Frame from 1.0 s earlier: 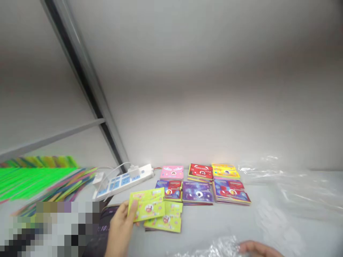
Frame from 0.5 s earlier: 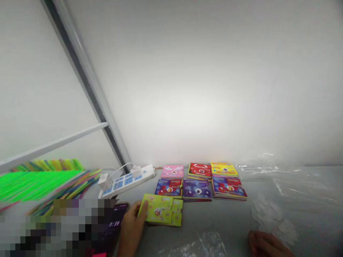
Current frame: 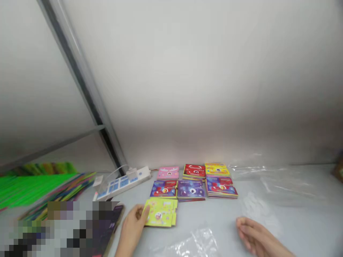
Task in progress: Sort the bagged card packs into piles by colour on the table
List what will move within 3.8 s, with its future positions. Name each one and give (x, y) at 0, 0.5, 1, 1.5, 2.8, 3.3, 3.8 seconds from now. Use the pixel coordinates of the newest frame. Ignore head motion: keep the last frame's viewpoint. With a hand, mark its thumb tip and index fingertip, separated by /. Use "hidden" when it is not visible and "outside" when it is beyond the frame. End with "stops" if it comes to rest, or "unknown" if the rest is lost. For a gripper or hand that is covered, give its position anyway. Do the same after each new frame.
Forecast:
green card pack: (159, 213) (200, 231) (229, 240) (196, 252) hidden hidden outside
green card pack: (175, 213) (175, 213) (175, 213) (175, 213) (164, 213) (226, 225) outside
clear plastic bag: (190, 246) (190, 246) outside outside hidden hidden outside
left hand: (151, 207)/(147, 213) (187, 224)/(188, 224) outside/(171, 227) outside/(178, 233) unknown
right hand: (236, 225)/(238, 230) (241, 240)/(222, 239) (230, 223)/(237, 242) (205, 244)/outside (178, 219)/(184, 224) (232, 204)/(243, 212) (224, 238)/(233, 250)

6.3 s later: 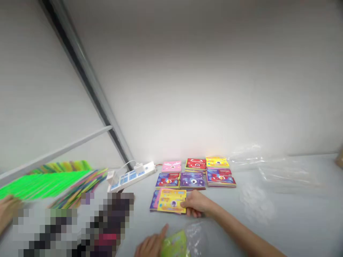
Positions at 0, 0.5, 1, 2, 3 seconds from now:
green card pack: hidden (175, 249) (183, 245) (188, 241) hidden
yellow card pack: (172, 201) (201, 203) (222, 233) (229, 217) (204, 240)
clear plastic bag: hidden (184, 246) (188, 245) (196, 239) (201, 242)
right hand: (182, 205)/(188, 214) (207, 200)/(217, 208) (231, 227)/(250, 237) (230, 203)/(243, 214) (217, 232)/(215, 234)

